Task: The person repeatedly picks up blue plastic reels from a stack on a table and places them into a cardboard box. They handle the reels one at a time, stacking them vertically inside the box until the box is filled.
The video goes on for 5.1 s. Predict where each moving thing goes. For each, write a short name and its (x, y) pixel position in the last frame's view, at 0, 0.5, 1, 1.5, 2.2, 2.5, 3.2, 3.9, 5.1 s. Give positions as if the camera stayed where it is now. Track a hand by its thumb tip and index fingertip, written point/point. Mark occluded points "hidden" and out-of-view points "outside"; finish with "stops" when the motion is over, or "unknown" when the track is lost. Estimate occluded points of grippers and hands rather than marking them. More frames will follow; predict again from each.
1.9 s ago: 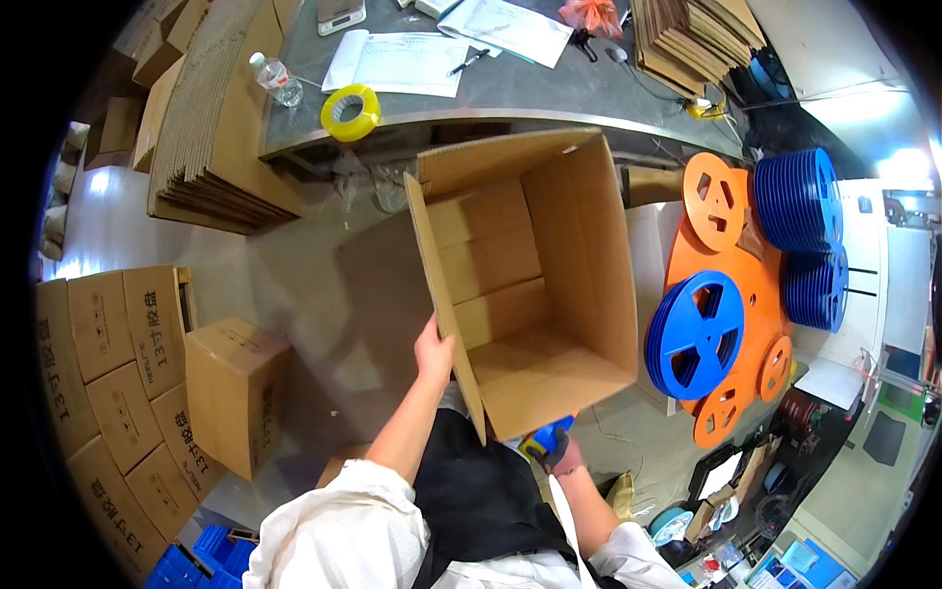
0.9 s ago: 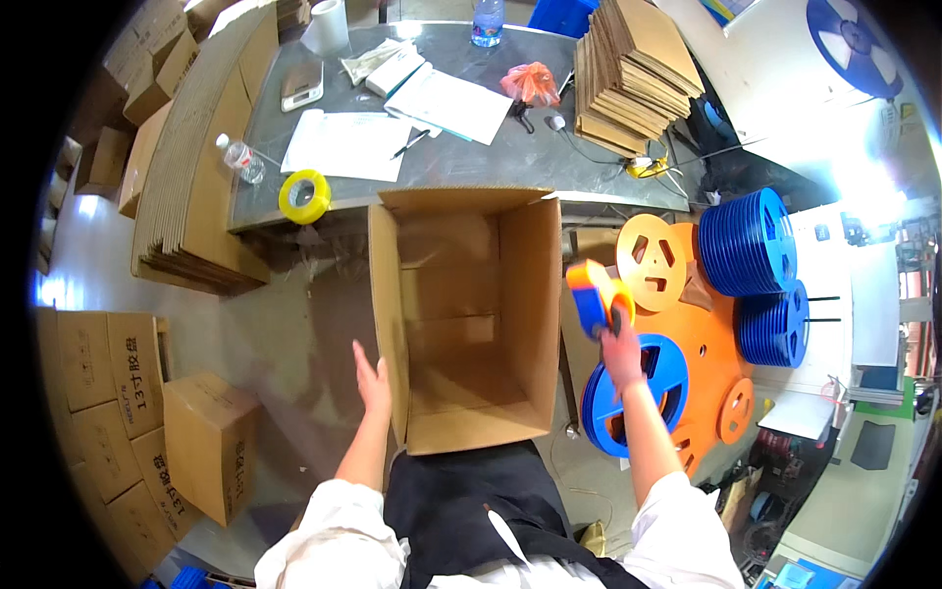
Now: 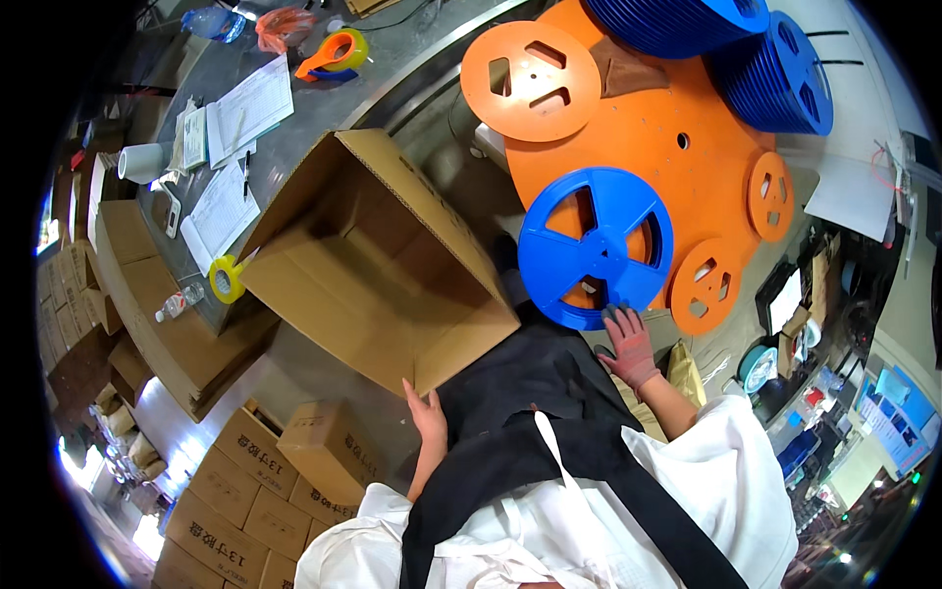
short stack of blue reels: (596, 247) (602, 248) (625, 277) (471, 313) (396, 347) (419, 355) (507, 276) (361, 384) (503, 246)
left hand: (433, 392)/(405, 380) (426, 384)/(399, 364) (391, 383)/(385, 371) (359, 381)/(353, 365) (417, 374)/(376, 320) (315, 436)/(330, 387) (277, 496)/(273, 449) (380, 436)/(336, 361) (288, 507)/(285, 454)
right hand: (599, 356)/(603, 320) (564, 321)/(570, 295) (690, 315)/(684, 285) (619, 435)/(602, 393) (456, 450)/(430, 434) (479, 470)/(447, 438) (702, 473)/(667, 406) (468, 477)/(451, 479) (709, 470)/(673, 407)

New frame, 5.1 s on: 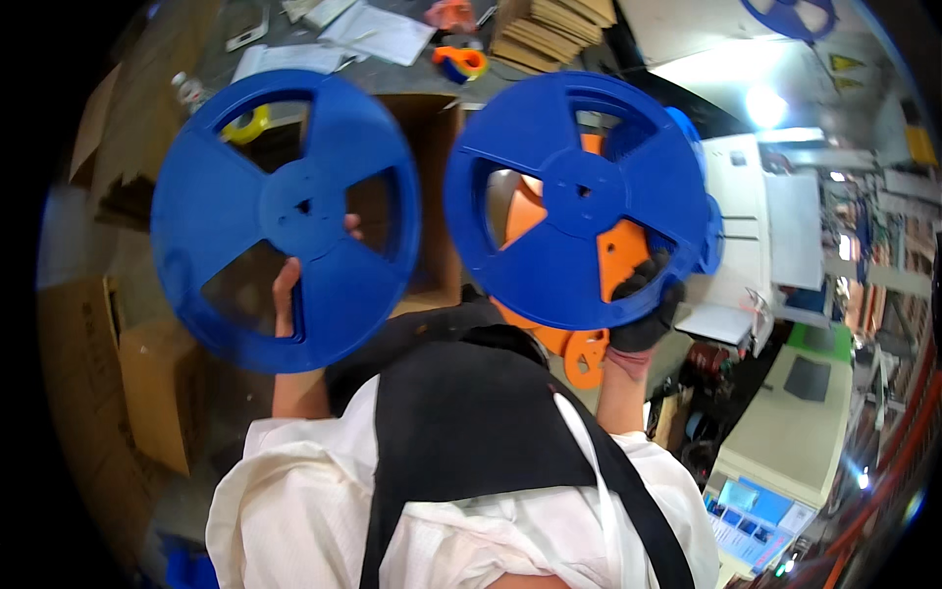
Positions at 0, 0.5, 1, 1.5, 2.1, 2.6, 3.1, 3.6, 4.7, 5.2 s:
short stack of blue reels: (580, 199) (567, 182) (552, 155) (616, 212) (576, 189) (385, 177) (385, 202) (371, 227) (410, 220) hidden
left hand: (291, 259)/(337, 213) (403, 224)/(404, 203) (409, 233)/(428, 209) (328, 238)/(374, 213) (295, 266)/(337, 237) (376, 247)/(392, 219) (345, 277)/(360, 250) (383, 255)/(386, 248) (413, 228)/(407, 233) (385, 316)/(381, 314)
right hand: (679, 289)/(663, 254) (632, 269)/(610, 225) (599, 296)/(608, 246) (705, 282)/(685, 250) (691, 269)/(666, 233) (348, 331)/(355, 239) (326, 375)/(307, 290) (377, 286)/(381, 230) (547, 241)/(541, 228) (653, 136)/(648, 133)

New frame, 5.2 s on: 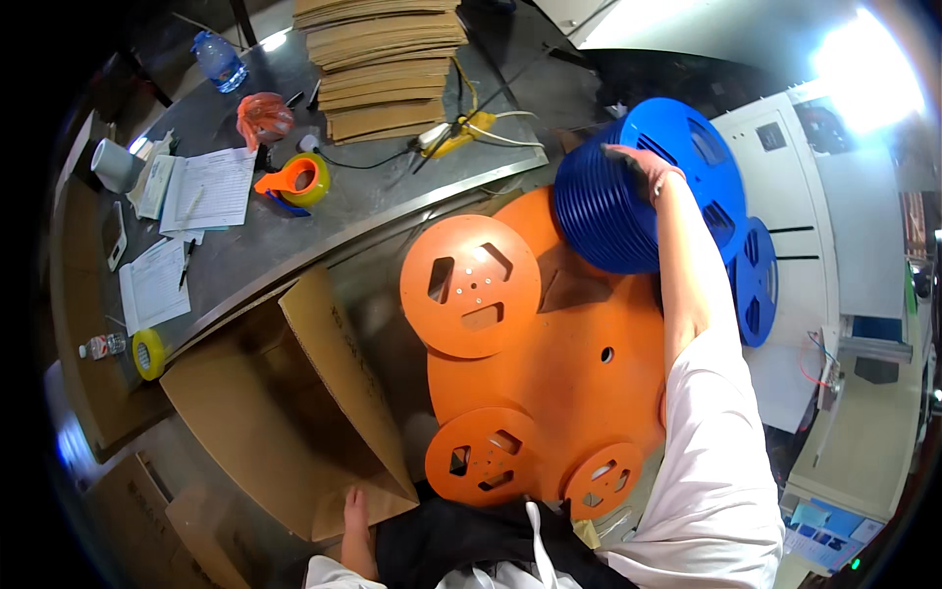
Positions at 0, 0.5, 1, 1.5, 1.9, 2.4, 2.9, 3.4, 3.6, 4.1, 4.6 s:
tall stack of blue reels: (665, 180) (651, 169) (662, 251) (463, 480) (409, 518) (385, 546) (399, 560) (401, 559) (420, 544) (388, 584) (402, 549)
small bunch of blue reels: hidden hidden hidden hidden hidden hidden (230, 586) outside outside (225, 561) (286, 559)
left hand: (359, 490)/(357, 483) (373, 529)/(368, 521) (374, 534)/(369, 524) (321, 508)/(316, 493) (266, 518)/(258, 495) (356, 556)/(330, 509) outside/(252, 567) outside/(238, 571) outside/(221, 571) (244, 583)/(225, 527) outside/(298, 539)
right hand: (615, 156)/(607, 150) (571, 210)/(576, 206) (585, 326)/(598, 303) (583, 510)/(545, 499) outside/(501, 587) outside outside outside outside outside outside/(406, 585)

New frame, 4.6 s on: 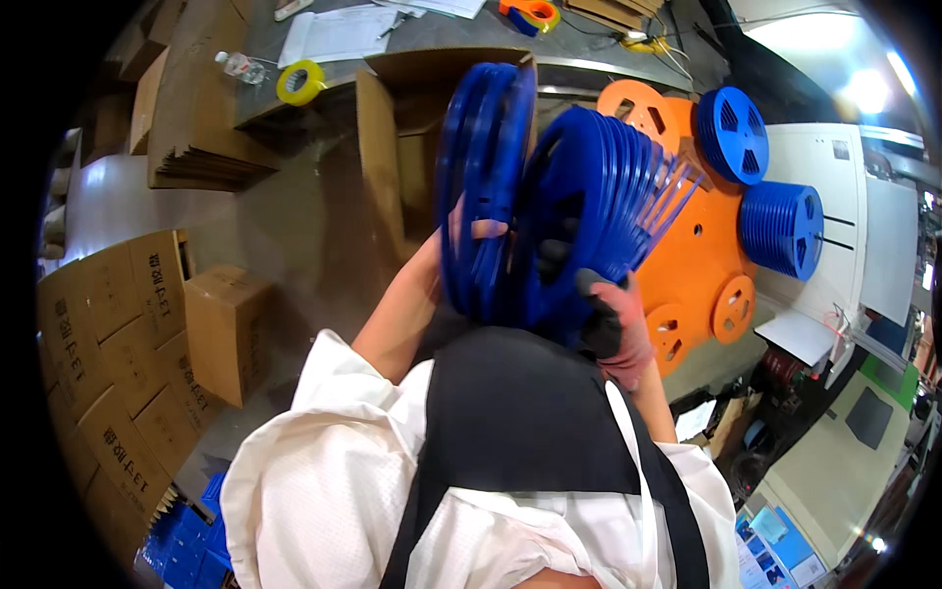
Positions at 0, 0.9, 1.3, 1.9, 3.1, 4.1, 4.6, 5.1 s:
tall stack of blue reels: (596, 221) (595, 231) (631, 230) (634, 227) (597, 261) (607, 304) (608, 298) (626, 276)
small bunch of blue reels: (483, 191) (342, 199) (336, 212) (531, 216) (380, 192) (481, 167) (473, 169) (477, 179)
left hand: (500, 229)/(499, 185) (325, 230)/(391, 202) (301, 245)/(366, 202) (517, 251)/(486, 193) (373, 219)/(431, 205) (474, 174)/(464, 180) (473, 181)/(462, 182) (437, 242)/(437, 239)
right hand: (593, 276)/(585, 258) (686, 320)/(662, 270) (726, 349)/(715, 288) (647, 321)/(621, 270) (646, 316)/(634, 287) (643, 388)/(645, 380) (657, 370)/(647, 362) (719, 337)/(692, 312)

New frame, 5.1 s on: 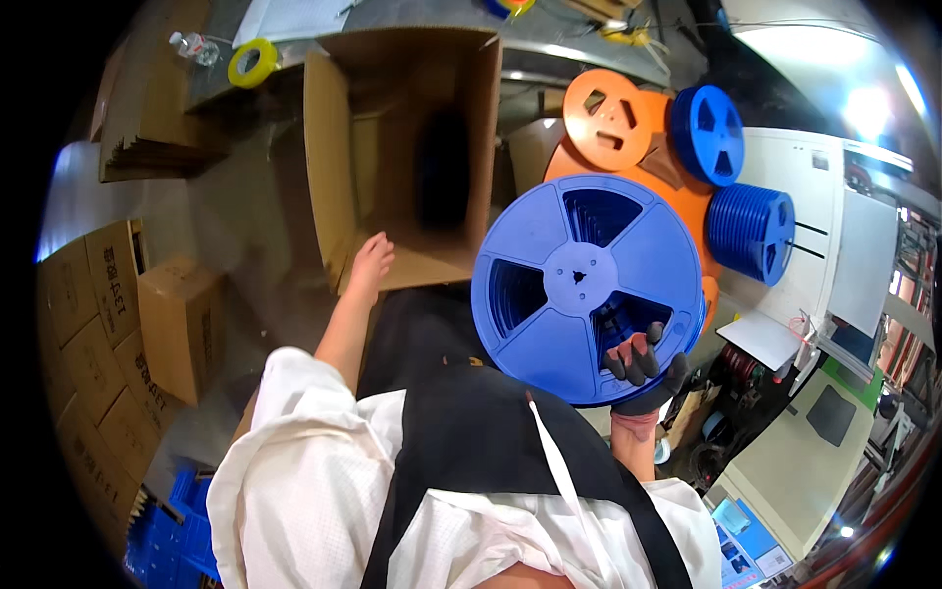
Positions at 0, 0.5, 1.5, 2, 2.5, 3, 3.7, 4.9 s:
tall stack of blue reels: (587, 289) (599, 244) (556, 274) (615, 236) (587, 240) (556, 243) (586, 257) (536, 224)
small bunch of blue reels: hidden hidden (317, 221) (223, 248) (349, 193) (350, 221) (282, 243) (403, 219)
left hand: (385, 239)/(385, 234) (438, 217)/(429, 178) (271, 265)/(340, 222) (203, 310)/(270, 228) (380, 262)/(374, 187) (383, 276)/(417, 217) (244, 294)/(324, 241) (455, 282)/(474, 223)
right hand: (686, 358)/(658, 331) (727, 348)/(705, 305) (647, 340)/(628, 299) (727, 353)/(724, 338) (704, 367)/(687, 293) (565, 306)/(575, 245) (691, 381)/(684, 323) (496, 356)/(519, 268)

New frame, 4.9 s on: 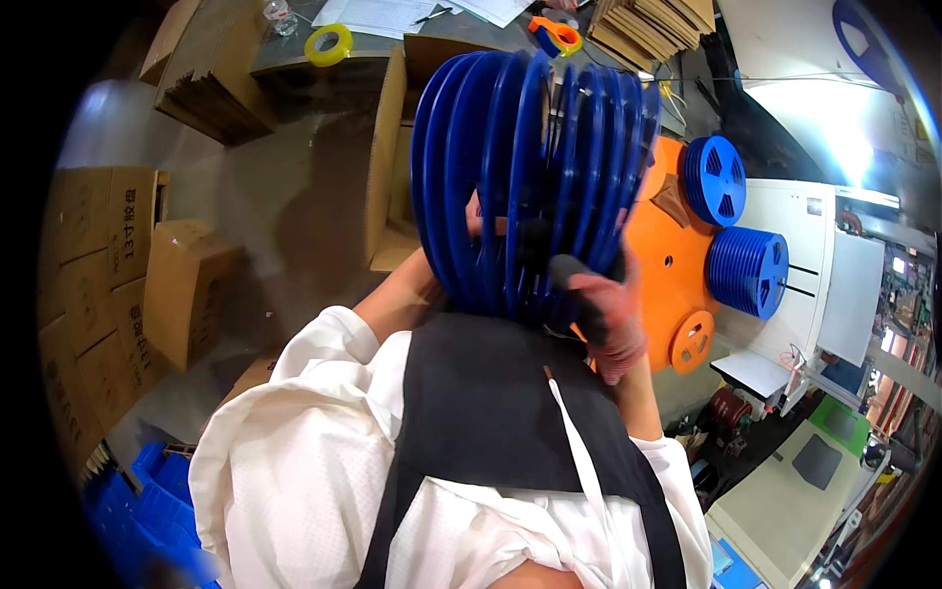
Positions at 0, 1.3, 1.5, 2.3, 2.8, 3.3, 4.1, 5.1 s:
tall stack of blue reels: (601, 184) (583, 240) (584, 242) (575, 232) (611, 214) (616, 196) (622, 192) (638, 214)
small bunch of blue reels: (478, 184) (404, 182) (433, 190) (453, 174) (451, 181) (451, 181) (451, 181) hidden
blue plastic reel: hidden hidden hidden hidden hidden hidden (548, 187) (373, 151)
left hand: (530, 224)/(539, 195) (421, 201)/(408, 187) (437, 204)/(421, 194) (451, 183)/(442, 189) (419, 194)/(418, 192) (477, 138)/(476, 109) (542, 215)/(526, 162) (341, 178)/(421, 150)
right hand: (562, 279)/(579, 224) (627, 267)/(618, 253) (627, 268)/(620, 261) (623, 263)/(613, 256) (684, 279)/(670, 254) (712, 283)/(695, 241) (614, 258)/(612, 224) (720, 321)/(713, 272)

